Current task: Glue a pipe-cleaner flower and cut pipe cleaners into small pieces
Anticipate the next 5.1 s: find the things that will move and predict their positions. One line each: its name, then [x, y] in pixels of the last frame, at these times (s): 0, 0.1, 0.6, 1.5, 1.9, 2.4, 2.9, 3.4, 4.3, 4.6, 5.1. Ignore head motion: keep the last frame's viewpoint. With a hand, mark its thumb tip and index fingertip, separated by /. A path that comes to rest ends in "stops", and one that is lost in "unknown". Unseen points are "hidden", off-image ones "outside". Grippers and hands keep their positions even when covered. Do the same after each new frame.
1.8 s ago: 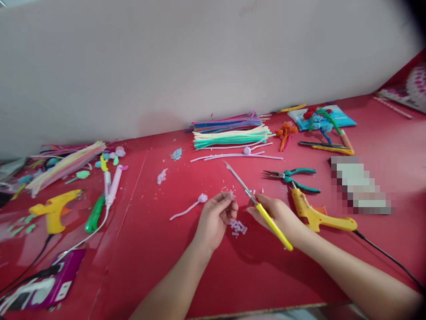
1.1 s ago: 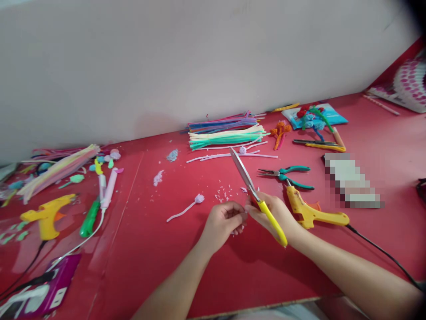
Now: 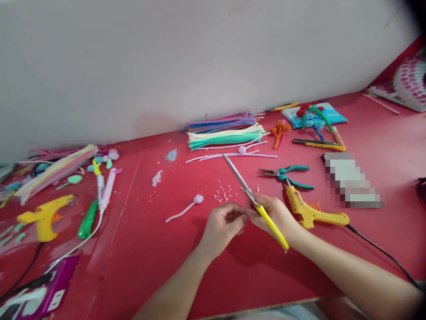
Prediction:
yellow and red handled scissors: [257, 204] [257, 204] [249, 209] [247, 213] [248, 213] [249, 204] [260, 192] [260, 186] [248, 210] [251, 204] [250, 207]
small lilac pipe-cleaner piece: [244, 212] [244, 212] [219, 193] [210, 191] [210, 190] [226, 199] [251, 198] hidden hidden hidden hidden
small lilac pipe-cleaner piece: hidden hidden hidden hidden hidden hidden hidden hidden [243, 215] [243, 212] [221, 193]
left hand: [247, 217]/[246, 219] [247, 217]/[245, 220] [221, 198]/[222, 199] [214, 195]/[216, 195] [213, 196]/[215, 195] [226, 202]/[227, 202] [236, 210]/[237, 214] [233, 218]/[240, 218] [243, 219]/[243, 213] [244, 217]/[244, 218] [224, 199]/[224, 198]
right hand: [252, 213]/[253, 215] [251, 212]/[252, 215] [248, 218]/[257, 206] [247, 221]/[258, 216] [247, 221]/[258, 216] [248, 209]/[255, 210] [257, 198]/[261, 202] [262, 193]/[266, 192] [249, 219]/[251, 220] [251, 215]/[252, 216] [248, 216]/[256, 208]

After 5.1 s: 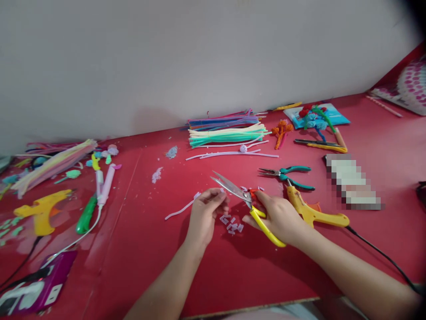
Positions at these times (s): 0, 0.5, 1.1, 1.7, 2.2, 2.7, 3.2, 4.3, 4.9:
yellow and red handled scissors: [251, 206] [248, 210] [247, 210] [248, 210] [259, 191] [251, 201] [249, 208] [250, 210] [250, 205]
small lilac pipe-cleaner piece: [222, 191] [213, 188] [212, 188] [212, 187] [243, 207] [240, 205] [214, 188] stops
left hand: [225, 197]/[225, 197] [215, 193]/[217, 193] [215, 193]/[217, 193] [214, 192]/[217, 191] [243, 209]/[245, 212] [240, 207]/[240, 208] [218, 193]/[220, 193] stops

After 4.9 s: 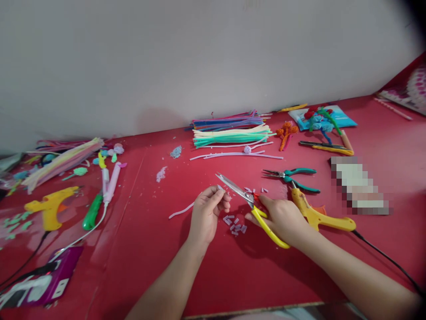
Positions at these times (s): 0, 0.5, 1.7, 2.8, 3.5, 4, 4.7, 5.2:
yellow and red handled scissors: [254, 206] [267, 197] [253, 208] [253, 212] [255, 205] [268, 197] [258, 207] [254, 212]
small lilac pipe-cleaner piece: [220, 188] [249, 212] [221, 187] [218, 188] [229, 193] [252, 214] [233, 195] [220, 189]
left hand: [223, 193]/[225, 194] [248, 213]/[250, 219] [223, 194]/[224, 194] [221, 193]/[224, 196] [232, 197]/[232, 198] [252, 216]/[253, 220] [233, 200]/[234, 200] [222, 194]/[224, 196]
right hand: [253, 214]/[264, 212] [256, 210]/[254, 209] [252, 218]/[262, 212] [254, 220]/[265, 217] [253, 210]/[261, 209] [256, 211]/[259, 218] [254, 216]/[266, 212] [252, 220]/[261, 215]

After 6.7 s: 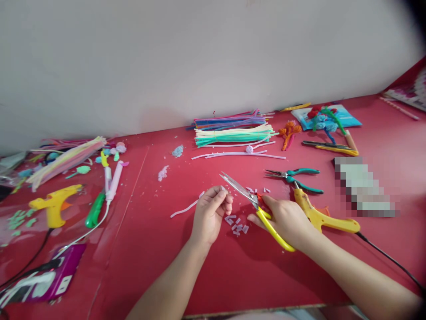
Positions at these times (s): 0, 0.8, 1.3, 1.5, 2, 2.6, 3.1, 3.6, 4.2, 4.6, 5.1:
yellow and red handled scissors: [258, 207] [267, 197] [278, 188] [270, 193] [268, 196] [268, 195] [268, 195] [265, 189] [261, 202] stops
small lilac pipe-cleaner piece: [222, 188] [252, 214] [259, 207] [254, 212] [252, 212] [255, 214] [254, 211] hidden hidden hidden hidden
small lilac pipe-cleaner piece: hidden hidden hidden hidden hidden hidden hidden hidden [248, 216] [250, 212] [243, 202]
left hand: [225, 193]/[227, 196] [252, 212]/[255, 222] [247, 207]/[250, 222] [252, 213]/[253, 218] [250, 213]/[251, 218] [255, 215]/[255, 220] [251, 211]/[251, 216] [234, 213]/[239, 212] [249, 216]/[249, 217] [253, 216]/[252, 216] [244, 206]/[243, 205]
right hand: [254, 215]/[267, 213] [260, 213]/[261, 220] [265, 203]/[271, 213] [261, 207]/[266, 215] [260, 209]/[264, 216] [261, 209]/[266, 217] [263, 206]/[264, 212] [273, 196]/[275, 193] [260, 210]/[261, 213] [258, 214]/[263, 218] [257, 214]/[268, 214]

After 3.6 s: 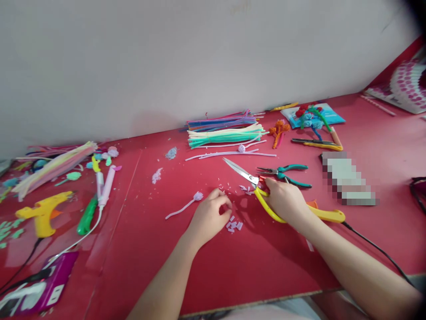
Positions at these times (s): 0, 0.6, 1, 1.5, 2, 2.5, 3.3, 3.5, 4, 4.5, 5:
yellow and red handled scissors: [257, 187] [253, 199] [251, 202] [252, 201] [247, 209] [246, 209] [245, 209] [246, 209] [246, 208] [257, 188] [253, 196]
small lilac pipe-cleaner piece: hidden [240, 213] [243, 209] [235, 199] [213, 188] [212, 186] [210, 187] [211, 187] [211, 187] [241, 206] [242, 205]
left hand: [228, 211]/[232, 210] [241, 213]/[241, 214] [245, 213]/[244, 213] [235, 204]/[235, 202] [215, 192]/[214, 192] [214, 193]/[214, 192] [213, 193]/[214, 192] [213, 193]/[214, 192] [213, 192]/[215, 191] [242, 207]/[242, 212] [242, 208]/[241, 209]
right hand: [265, 193]/[267, 190] [251, 207]/[253, 209] [250, 211]/[254, 214] [248, 211]/[259, 209] [246, 215]/[256, 210] [246, 214]/[256, 210] [246, 214]/[257, 211] [246, 214]/[258, 211] [248, 211]/[258, 210] [248, 205]/[251, 212] [248, 206]/[253, 210]

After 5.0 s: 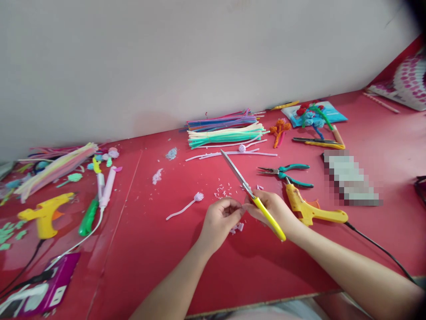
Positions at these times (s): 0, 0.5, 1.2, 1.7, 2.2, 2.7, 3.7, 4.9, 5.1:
yellow and red handled scissors: [254, 196] [248, 208] [247, 210] [248, 210] [251, 201] [259, 194] [248, 210] [249, 207] [251, 198]
small lilac pipe-cleaner piece: [243, 206] [213, 189] [212, 188] [211, 187] [229, 195] [247, 211] [214, 190] [214, 189] [220, 188]
left hand: [243, 209]/[242, 210] [216, 194]/[216, 193] [214, 194]/[216, 195] [214, 193]/[216, 192] [230, 199]/[231, 200] [245, 211]/[246, 215] [216, 195]/[217, 194] [216, 194]/[217, 193] [221, 196]/[224, 195]
right hand: [249, 207]/[254, 211] [248, 214]/[257, 208] [248, 215]/[259, 212] [249, 215]/[261, 214] [246, 205]/[253, 207] [252, 207]/[255, 212] [247, 214]/[259, 210] [247, 212]/[262, 211] [248, 206]/[259, 204]

